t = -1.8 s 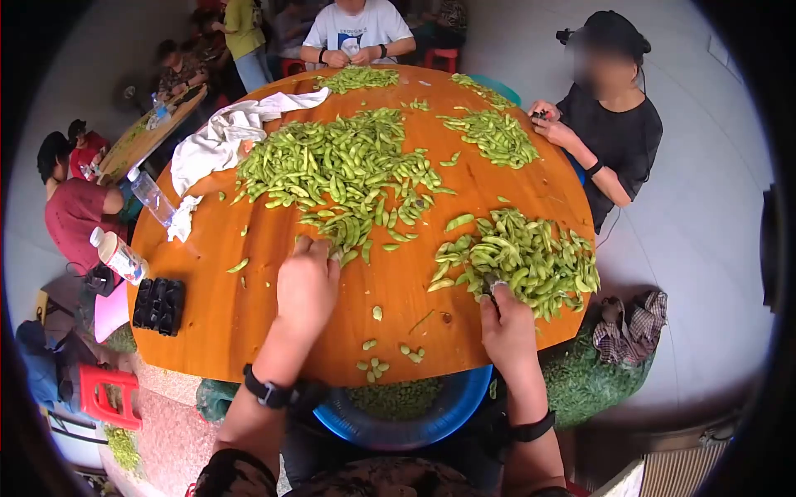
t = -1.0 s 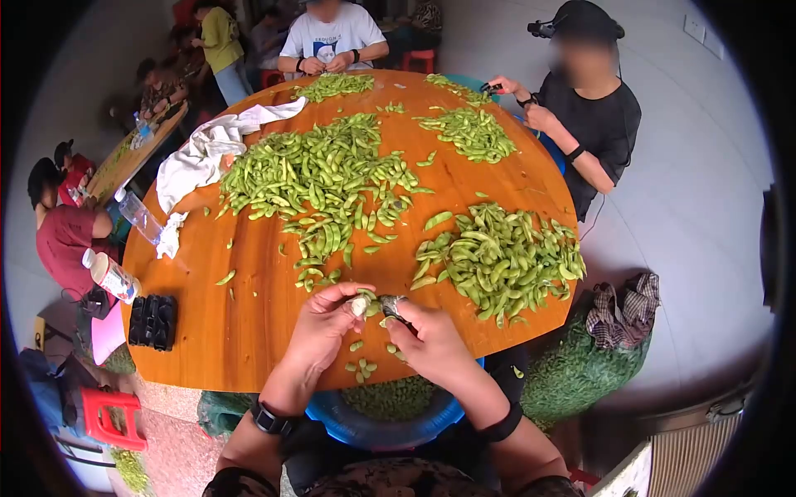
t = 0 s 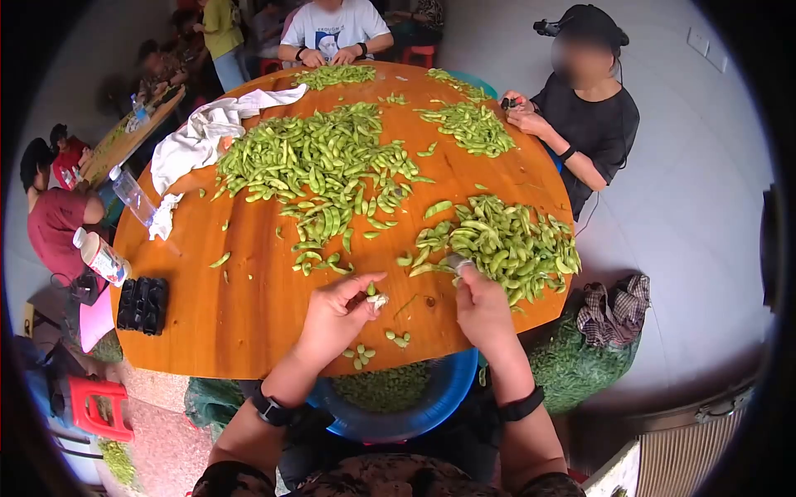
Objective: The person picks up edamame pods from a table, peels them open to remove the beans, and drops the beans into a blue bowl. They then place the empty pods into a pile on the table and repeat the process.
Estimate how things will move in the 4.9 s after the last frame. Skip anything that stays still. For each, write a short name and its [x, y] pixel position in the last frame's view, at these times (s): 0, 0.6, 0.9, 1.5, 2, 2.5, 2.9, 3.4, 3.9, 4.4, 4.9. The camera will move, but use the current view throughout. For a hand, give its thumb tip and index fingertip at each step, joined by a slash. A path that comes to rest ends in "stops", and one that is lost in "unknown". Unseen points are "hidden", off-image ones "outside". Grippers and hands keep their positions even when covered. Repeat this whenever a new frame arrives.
small black tool with teal handle: [460, 270] [402, 313] [395, 311] [409, 321] [412, 305] [423, 297] [408, 315] [487, 268] [404, 317] [404, 321] [413, 336]
green edamame pod: [371, 290] [378, 297] [378, 301] [388, 312] [387, 299] [414, 303] [391, 317] hidden hidden hidden hidden
green edamame pod: hidden hidden hidden hidden hidden [360, 275] [383, 291] hidden hidden hidden hidden
green edamame pod: hidden hidden hidden hidden hidden hidden [330, 260] [330, 260] [379, 303] [379, 312] [383, 313]
left hand: [376, 305]/[383, 279] [377, 308]/[384, 280] [373, 308]/[384, 281] [374, 308]/[388, 284] [371, 315]/[382, 291] [352, 289]/[357, 272] [372, 303]/[383, 289] [331, 269]/[327, 256] [370, 317]/[379, 288] [370, 321]/[378, 299] [367, 317]/[377, 296]
right hand: [457, 284]/[456, 264] [392, 323]/[388, 315] [389, 320]/[388, 312] [399, 308]/[392, 308] [404, 315]/[394, 302] [419, 306]/[412, 293] [398, 314]/[392, 319] [483, 286]/[475, 276] [393, 320]/[387, 324] [389, 325]/[382, 320] [395, 316]/[387, 315]

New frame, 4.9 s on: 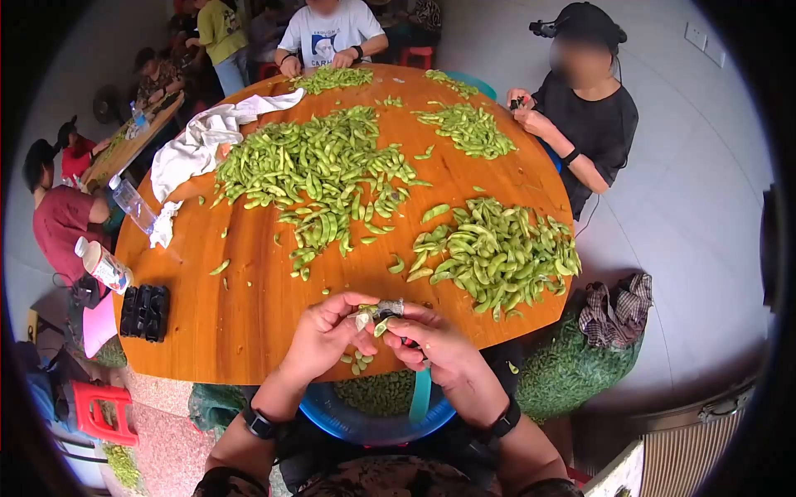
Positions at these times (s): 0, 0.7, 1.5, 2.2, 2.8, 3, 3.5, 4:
small black tool with teal handle: [409, 342] [385, 324] [439, 280] [411, 275] [446, 272] [442, 288] [434, 292] [419, 328]
green edamame pod: hidden hidden hidden hidden hidden hidden [305, 257] [385, 291]
left hand: [363, 323]/[373, 302] [359, 313]/[362, 298] [336, 318]/[345, 293] [335, 320]/[348, 299] [304, 279]/[298, 269] [324, 299]/[323, 289] [303, 267]/[302, 256] [370, 301]/[381, 290]
right hand: [391, 322]/[382, 321] [382, 331]/[377, 322] [444, 290]/[445, 283] [416, 293]/[420, 278] [451, 289]/[450, 272] [444, 299]/[442, 286] [436, 305]/[432, 293] [405, 313]/[390, 308]

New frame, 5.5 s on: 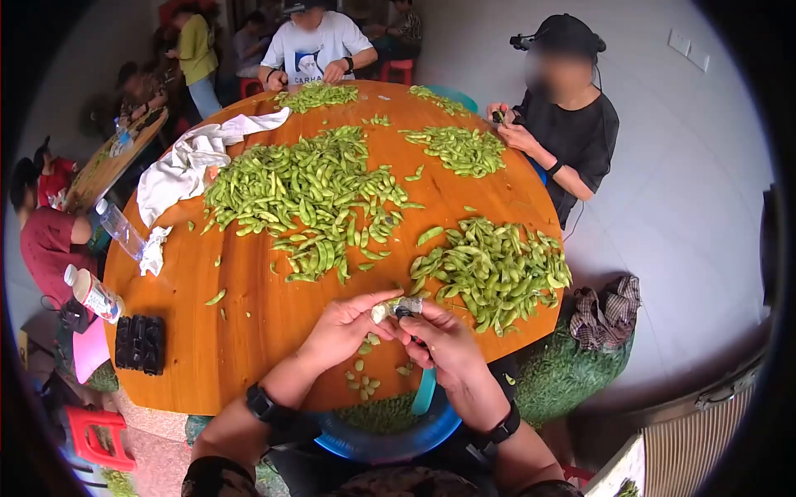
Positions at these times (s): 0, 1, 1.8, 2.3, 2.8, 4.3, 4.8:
small black tool with teal handle: [418, 338] [414, 322] [419, 314] [421, 298] [484, 291] [420, 325] [409, 319]
green edamame pod: hidden hidden hidden hidden [297, 267] [382, 301] [379, 302]
left hand: [380, 313]/[397, 294] [380, 306]/[388, 306] [381, 319]/[393, 311] [380, 327]/[396, 302] [301, 290]/[305, 282] [372, 301]/[393, 287] [372, 305]/[381, 293]
right hand: [406, 320]/[400, 317] [402, 318]/[393, 314] [404, 317]/[402, 305] [412, 303]/[422, 303] [484, 301]/[484, 286] [404, 312]/[394, 303] [397, 313]/[387, 312]

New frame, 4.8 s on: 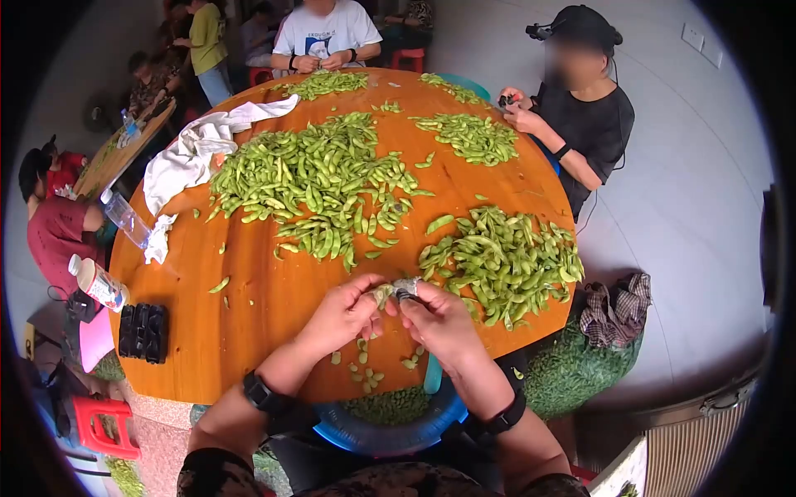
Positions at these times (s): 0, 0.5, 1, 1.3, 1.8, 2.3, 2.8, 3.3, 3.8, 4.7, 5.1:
small black tool with teal handle: [415, 311] [413, 327] [422, 308] [420, 332] [498, 295] [471, 306] [502, 292] [434, 312] [424, 320] [420, 314] [416, 327]
green edamame pod: hidden hidden hidden hidden hidden [317, 244] [372, 257] [383, 285] [396, 297] [393, 299] [399, 315]
left hand: [377, 295]/[388, 283] [375, 292]/[378, 285] [365, 284]/[363, 273] [384, 303]/[379, 297] [362, 329]/[367, 322] [316, 252]/[312, 244] [373, 263]/[366, 254] [380, 291]/[380, 278] [389, 308]/[399, 288] [386, 304]/[389, 287] [389, 322]/[395, 302]
right hand: [403, 303]/[393, 302] [400, 309]/[393, 303] [407, 300]/[402, 295] [407, 311]/[397, 305] [492, 300]/[490, 299] [466, 313]/[470, 311] [492, 271]/[494, 272] [425, 301]/[415, 305] [409, 314]/[399, 313] [406, 314]/[398, 306] [412, 335]/[409, 327]

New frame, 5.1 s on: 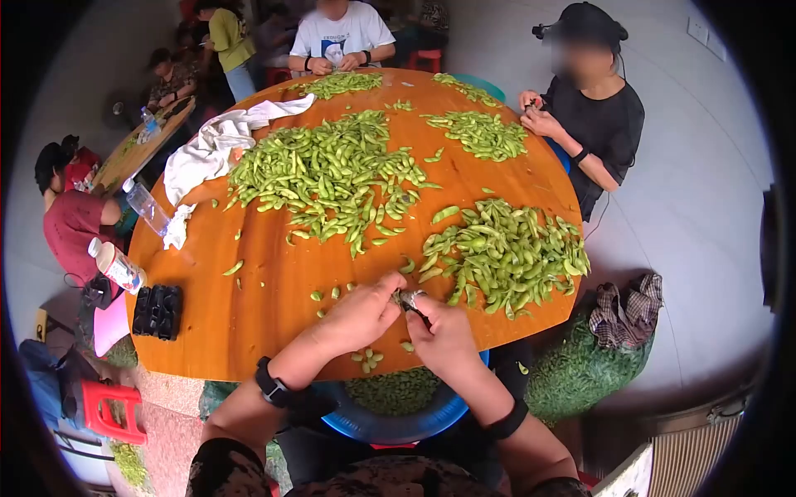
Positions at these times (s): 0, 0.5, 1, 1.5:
small black tool with teal handle: [415, 309] [427, 305] [489, 289] [497, 290]
left hand: [390, 304]/[397, 285] [378, 314]/[387, 296] [310, 301]/[312, 285] [434, 289]/[443, 268]
right hand: [411, 317]/[408, 309] [424, 317]/[419, 302] [485, 292]/[486, 290] [492, 293]/[494, 293]

